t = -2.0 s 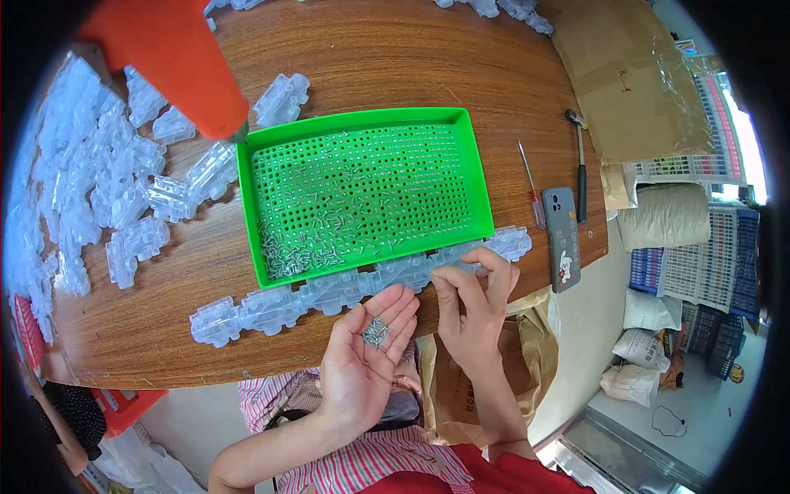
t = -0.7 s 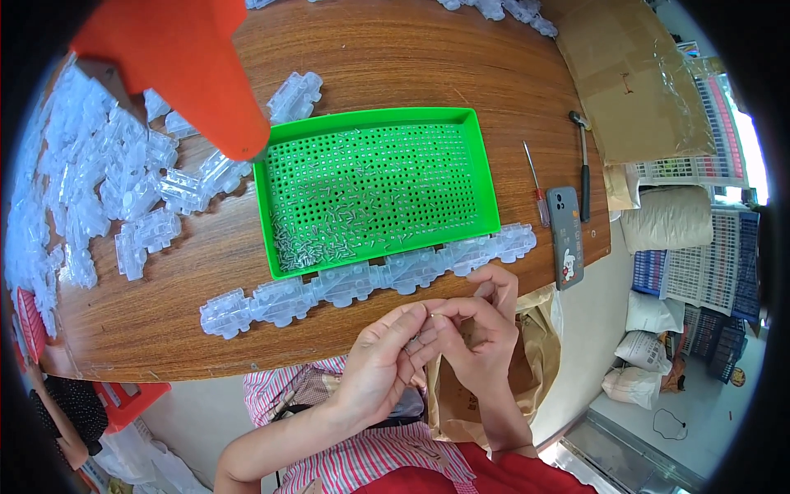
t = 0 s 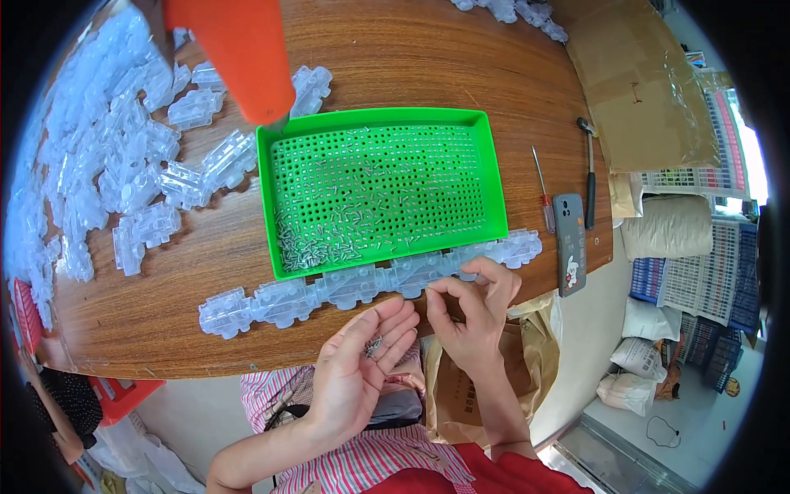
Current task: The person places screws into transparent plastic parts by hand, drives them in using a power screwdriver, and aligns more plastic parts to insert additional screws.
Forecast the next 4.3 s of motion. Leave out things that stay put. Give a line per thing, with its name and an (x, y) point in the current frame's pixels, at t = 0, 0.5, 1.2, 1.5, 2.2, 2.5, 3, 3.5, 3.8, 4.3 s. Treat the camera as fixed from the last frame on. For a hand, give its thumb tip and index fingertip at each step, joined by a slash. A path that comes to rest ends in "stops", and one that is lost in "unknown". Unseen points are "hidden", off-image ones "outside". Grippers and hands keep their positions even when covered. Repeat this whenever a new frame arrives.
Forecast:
handful of small silver screws: (373, 346) (368, 337) (388, 337) (390, 337) (365, 341) (362, 341) (372, 343) (360, 343) (348, 347) (351, 344)
left hand: (367, 314)/(394, 301) (355, 304)/(395, 294) (361, 298)/(417, 291) (361, 298)/(416, 290) (347, 308)/(393, 300) (344, 308)/(393, 299) (345, 305)/(401, 298) (337, 309)/(389, 300) (325, 313)/(377, 303) (318, 308)/(378, 297)
right hand: (429, 296)/(436, 287) (435, 297)/(438, 287) (407, 327)/(412, 315) (410, 326)/(413, 314) (410, 290)/(413, 281) (408, 289)/(410, 279) (389, 332)/(393, 323) (403, 295)/(406, 287) (395, 288)/(399, 277) (391, 336)/(391, 325)

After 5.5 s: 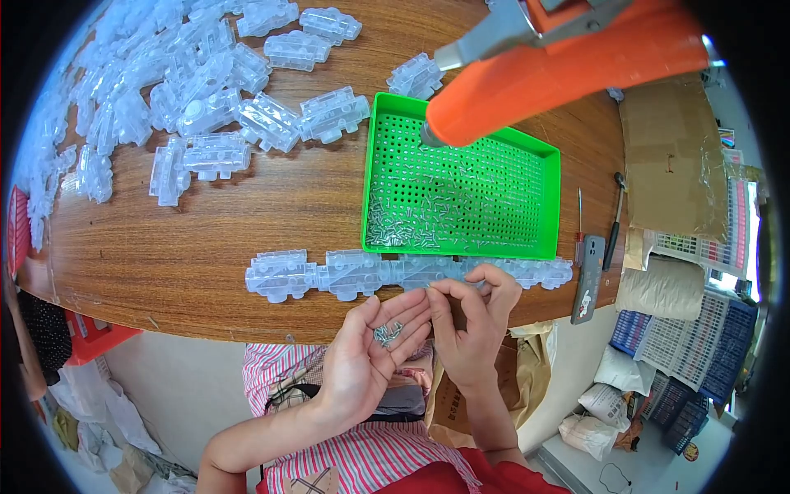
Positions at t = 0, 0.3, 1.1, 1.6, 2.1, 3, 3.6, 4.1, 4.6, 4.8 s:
handful of small silver screws: hidden hidden (387, 334) (391, 334) (379, 333) (361, 333) (359, 332) (357, 331) (322, 310) (325, 308)
right hand: (429, 294)/(437, 287) (433, 293)/(441, 284) (464, 293)/(473, 285) (416, 339)/(415, 318) (429, 304)/(435, 297) (436, 276)/(442, 270) (420, 277)/(421, 267) (408, 320)/(409, 309) (355, 323)/(365, 310) (358, 318)/(368, 309)

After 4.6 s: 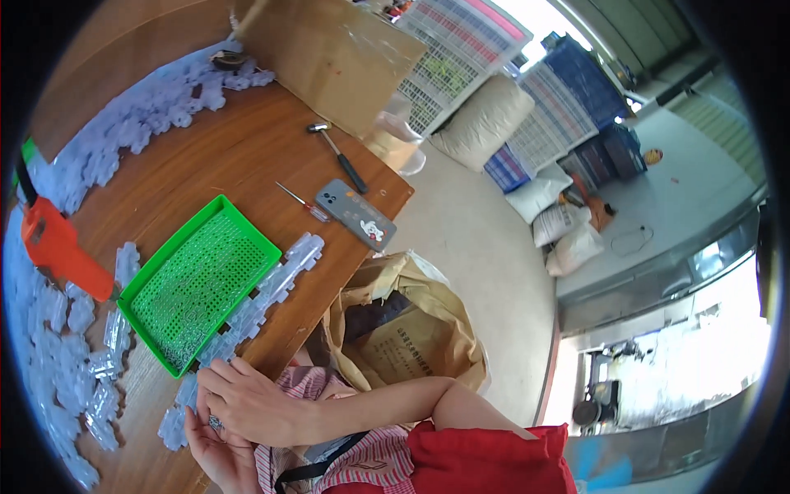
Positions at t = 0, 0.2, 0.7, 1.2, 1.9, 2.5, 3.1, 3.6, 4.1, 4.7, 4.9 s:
left hand: (184, 408)/(201, 384) (182, 403)/(198, 375) (199, 414)/(209, 396) (217, 405)/(240, 400) (202, 413)/(220, 390) (184, 416)/(212, 378) (201, 409)/(220, 384) (224, 398)/(237, 388) (220, 403)/(235, 396) (193, 423)/(208, 400) (192, 421)/(206, 397)
right hand: (220, 415)/(217, 403) (214, 411)/(215, 401) (219, 413)/(215, 401) (249, 384)/(242, 376) (223, 367)/(213, 362) (241, 410)/(223, 407) (234, 402)/(222, 397) (236, 393)/(223, 388) (238, 396)/(225, 392) (223, 382)/(216, 378) (222, 383)/(215, 379)

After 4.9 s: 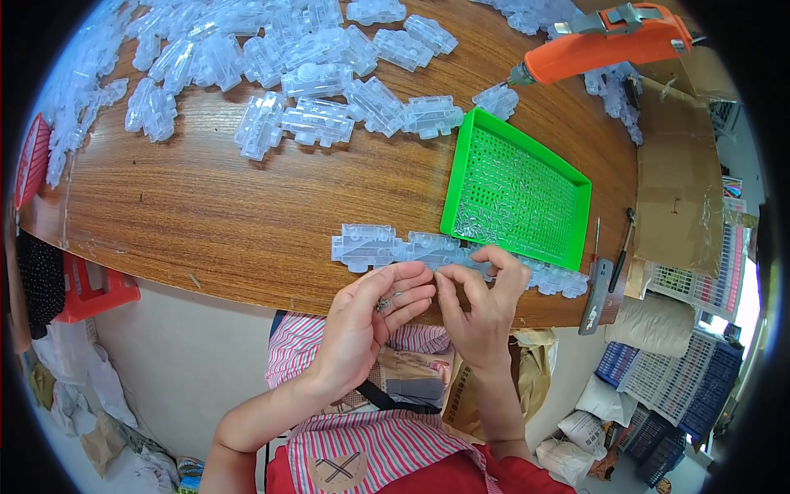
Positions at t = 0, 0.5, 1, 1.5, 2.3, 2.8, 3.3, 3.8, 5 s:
handful of small silver screws: (384, 304) (392, 310) (398, 311) (396, 314) (366, 316) (377, 314) (352, 314) (357, 312) hidden
left hand: (381, 265)/(415, 266) (375, 264)/(427, 269) (378, 264)/(434, 265) (385, 273)/(432, 274) (360, 279)/(403, 277) (355, 271)/(414, 267) (335, 275)/(386, 271) (333, 270)/(392, 267) unknown
right hand: (441, 276)/(448, 271) (442, 304)/(449, 293) (426, 310)/(433, 296) (434, 300)/(443, 292) (430, 266)/(433, 256) (411, 307)/(418, 297) (413, 256)/(413, 246) (424, 269)/(423, 257) (395, 273)/(396, 263)

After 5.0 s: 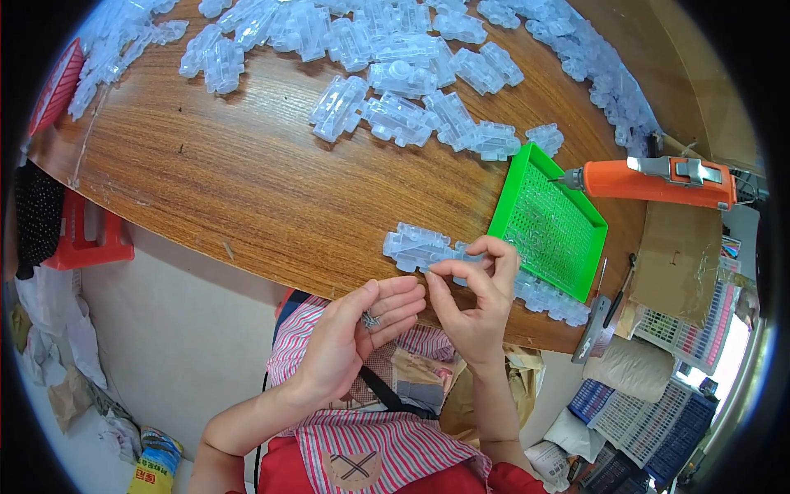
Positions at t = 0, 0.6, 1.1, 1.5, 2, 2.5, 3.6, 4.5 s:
handful of small silver screws: hidden (370, 315) (384, 313) (387, 319) (376, 306) (373, 318) hidden hidden
right hand: (433, 279)/(439, 270) (433, 288)/(438, 277) (401, 324)/(397, 309) (420, 305)/(428, 297) (455, 304)/(467, 306) (452, 283)/(451, 273) (573, 310)/(590, 297) (418, 258)/(429, 227)

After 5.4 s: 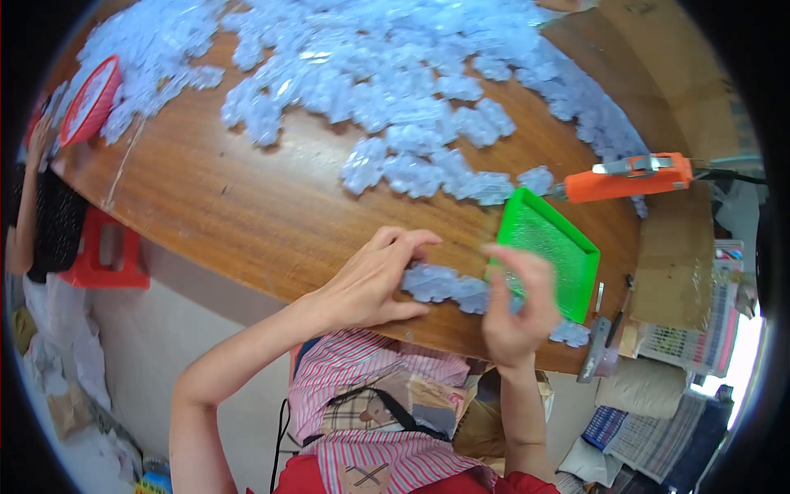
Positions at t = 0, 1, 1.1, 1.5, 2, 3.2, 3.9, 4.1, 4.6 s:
orange power screwdriver: (627, 179) (579, 194) (575, 203) (552, 264) (540, 284) (572, 306) (521, 326) (520, 316) (518, 295)
left hand: (421, 307)/(435, 240) (408, 299)/(409, 245) (406, 301)/(408, 247) (406, 295)/(415, 228) (414, 300)/(424, 240) (418, 299)/(427, 249) stops
right hand: (495, 272)/(518, 246) (618, 210)/(566, 149) (613, 216)/(563, 153) (528, 270)/(506, 231) (527, 300)/(493, 249) (573, 333)/(512, 265) (494, 356)/(465, 283) (487, 345)/(460, 276) (508, 327)/(459, 252)

